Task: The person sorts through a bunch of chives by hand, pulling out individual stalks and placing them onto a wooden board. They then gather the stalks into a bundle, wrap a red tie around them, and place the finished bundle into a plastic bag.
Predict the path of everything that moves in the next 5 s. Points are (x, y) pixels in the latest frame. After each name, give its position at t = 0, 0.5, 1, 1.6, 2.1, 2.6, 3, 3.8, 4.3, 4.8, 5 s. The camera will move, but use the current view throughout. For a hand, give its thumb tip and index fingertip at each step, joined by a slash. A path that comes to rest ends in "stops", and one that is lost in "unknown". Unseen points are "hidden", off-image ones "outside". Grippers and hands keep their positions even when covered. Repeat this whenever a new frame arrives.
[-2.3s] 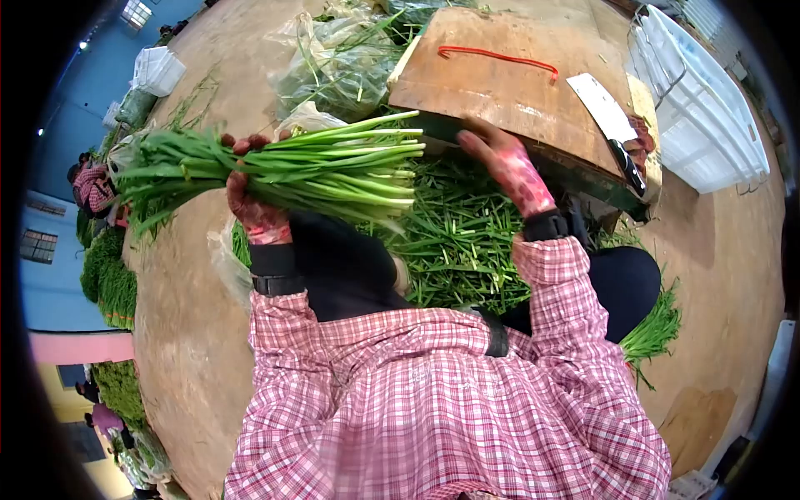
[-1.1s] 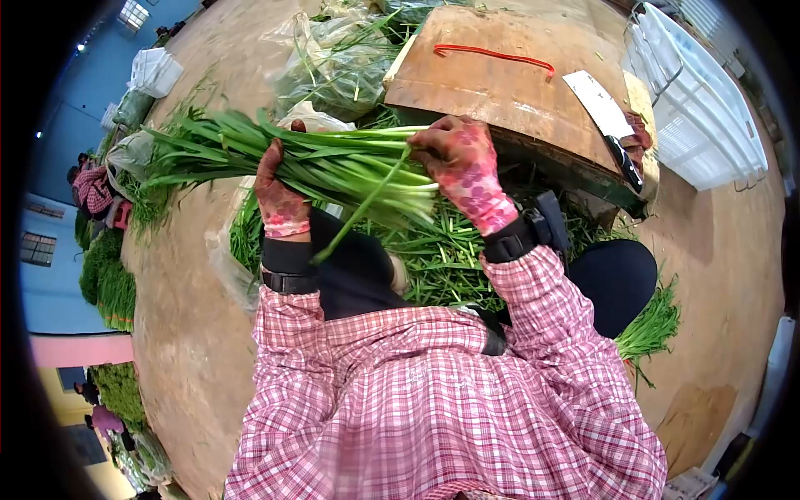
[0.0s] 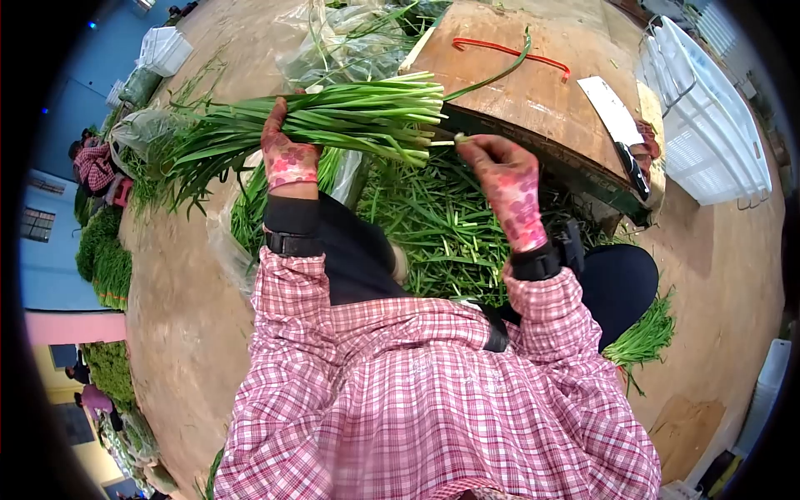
bunch of green chives: (306, 122) (292, 128) (288, 127) (302, 113) (309, 108) (326, 111) (318, 105) (300, 86) (326, 80) (333, 79) (312, 86)
left hand: (281, 101)/(290, 95) (283, 103)/(293, 96) (278, 102)/(287, 95) (278, 92)/(296, 84) (280, 88)/(294, 81) (305, 85)/(324, 78) (287, 84)/(305, 75) (271, 65)/(283, 61) (302, 57)/(313, 52) (290, 60)/(308, 50) (273, 75)/(289, 68)
right hand: (464, 146)/(467, 143) (519, 140)/(523, 146) (488, 153)/(501, 131) (426, 137)/(436, 112) (470, 129)/(467, 121) (438, 153)/(438, 152) (474, 160)/(472, 157) (491, 143)/(491, 137) (426, 108)/(424, 103) (376, 143)/(374, 139) (489, 131)/(485, 120)

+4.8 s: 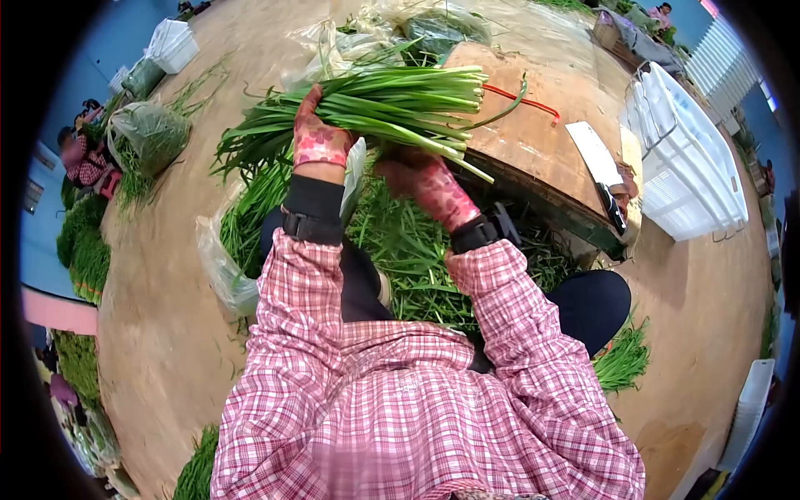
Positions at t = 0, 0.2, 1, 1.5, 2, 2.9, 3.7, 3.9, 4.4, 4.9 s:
bunch of green chives: (350, 106) (326, 110) (363, 130) (321, 130) (323, 139) (324, 141) (314, 153) (324, 150) (319, 126) (479, 107)
left hand: (314, 81)/(331, 74) (293, 92)/(307, 88) (325, 107)/(343, 97) (265, 117)/(277, 101) (272, 125)/(274, 100) (294, 123)/(299, 103) (277, 132)/(287, 124) (288, 125)/(300, 118) (351, 118)/(359, 115) (421, 144)/(453, 152)
right hand: (385, 173)/(382, 169) (482, 172)/(479, 162) (428, 181)/(426, 154) (485, 240)/(483, 224) (497, 156)/(486, 153) (444, 155)/(447, 142) (509, 202)/(506, 197) (476, 163)/(504, 118) (406, 209)/(434, 159) (491, 185)/(469, 183)

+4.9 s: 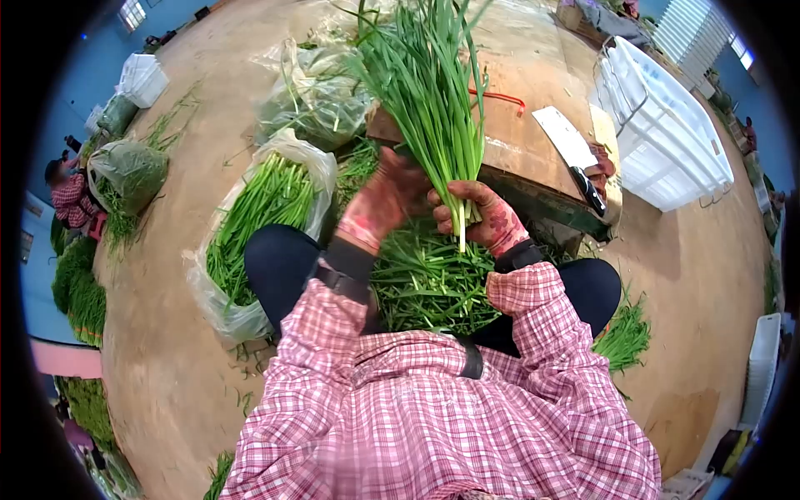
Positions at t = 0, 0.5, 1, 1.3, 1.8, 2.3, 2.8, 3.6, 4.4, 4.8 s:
bunch of green chives: (435, 106) (426, 139) (422, 142) (427, 140) (427, 140) (427, 140) (431, 139) (435, 140) (428, 135) (436, 133)
left hand: (381, 152)/(415, 155) (430, 167)/(465, 168) (428, 175)/(463, 167) (435, 177)/(458, 172) (445, 186)/(454, 183) (439, 181)/(453, 175) (433, 180)/(447, 170) (448, 185)/(463, 180) (445, 178)/(461, 186) (441, 183)/(461, 188)
right hand: (456, 183)/(435, 184) (473, 236)/(493, 226) (464, 195)/(477, 188) (471, 185)/(474, 187) (454, 183)/(469, 178) (507, 211)/(499, 207) (462, 201)/(467, 195) (457, 203)/(465, 201) (462, 185)/(464, 193) (434, 190)/(450, 189)

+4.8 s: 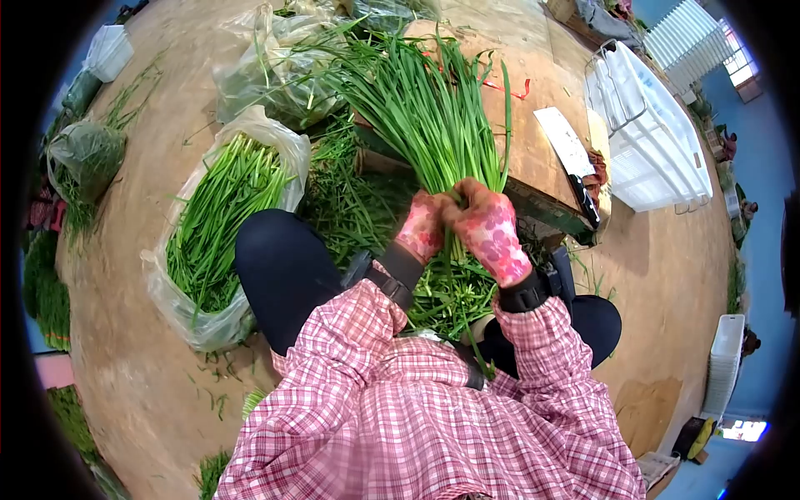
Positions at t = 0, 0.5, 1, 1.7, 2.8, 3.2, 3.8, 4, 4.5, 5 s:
bunch of green chives: (438, 127) (438, 130) (418, 125) (432, 143) (441, 146) (442, 145) (442, 142) (436, 145) (439, 147) (449, 144)
left hand: (440, 185)/(459, 191) (454, 208)/(463, 198) (456, 191)/(456, 185) (437, 189)/(472, 187) (437, 180)/(466, 174) (458, 199)/(464, 199) (457, 192)/(465, 197) (454, 194)/(466, 191) (448, 190)/(462, 187) (463, 195)/(473, 197)
right hand: (441, 200)/(457, 198) (438, 234)/(439, 222) (428, 117)/(430, 112) (496, 202)/(485, 202) (477, 226)/(491, 224) (477, 232)/(481, 227) (503, 337)/(495, 327) (505, 220)/(524, 200) (521, 205)/(531, 196) (486, 206)/(488, 192)

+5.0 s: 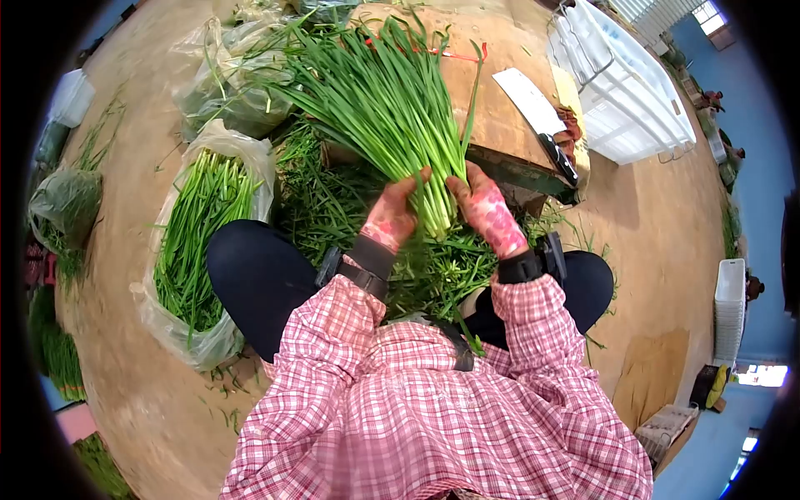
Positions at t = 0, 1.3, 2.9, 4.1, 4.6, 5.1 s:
bunch of green chives: (400, 122) (383, 101) (495, 58) (626, 112) (672, 68) (609, 10)
red tie: (448, 55) (448, 55) (448, 55) (469, 143) (422, 92) (424, 95)
left hand: (422, 172)/(435, 172) (427, 209)/(416, 178) (501, 142)/(515, 136) (448, 150)/(461, 142) (417, 94)/(419, 83) (417, 92)/(417, 88)
right hand: (448, 179)/(451, 165) (426, 176)/(412, 154) (486, 154)/(495, 138) (618, 173)/(599, 155) (680, 101)/(648, 69) (623, 39)/(589, 20)

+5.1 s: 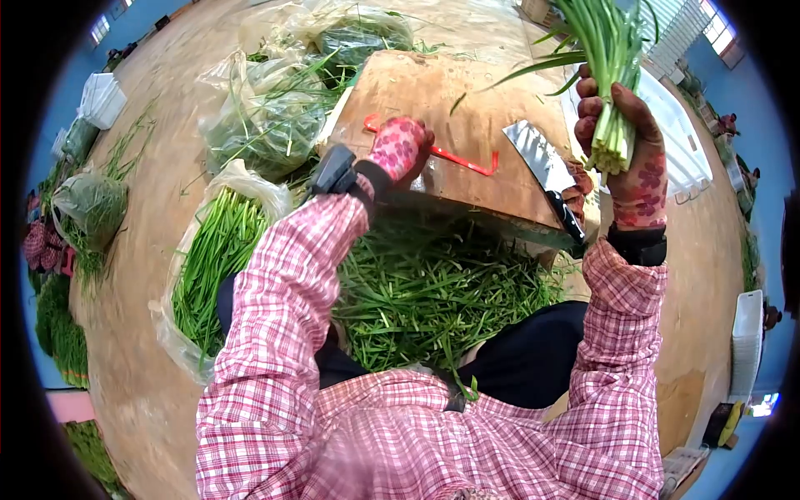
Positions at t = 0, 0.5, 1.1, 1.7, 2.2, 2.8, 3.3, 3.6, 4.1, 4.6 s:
bunch of green chives: (612, 62) outside (415, 109) (429, 123) stops
red tie: (435, 151) (422, 146) (469, 154) (469, 154) (469, 154) (469, 154) (469, 154) (469, 154) (433, 154) (430, 140)
left hand: (427, 150)/(427, 145) (419, 164)/(418, 147) (382, 139)/(389, 131) (411, 134)/(397, 132) (420, 138)/(392, 123) (422, 145)/(397, 128) (415, 137)/(399, 134) (410, 136)/(396, 141) (380, 141)/(368, 122) (368, 120)/(366, 108)
right hand: (627, 97)/(591, 76) outside (405, 147)/(403, 154) (449, 164)/(446, 156) (454, 153)/(458, 150) (445, 125)/(446, 126) (467, 170)/(469, 177) (457, 218)/(454, 214) (484, 154)/(498, 146) (490, 141)/(492, 146)

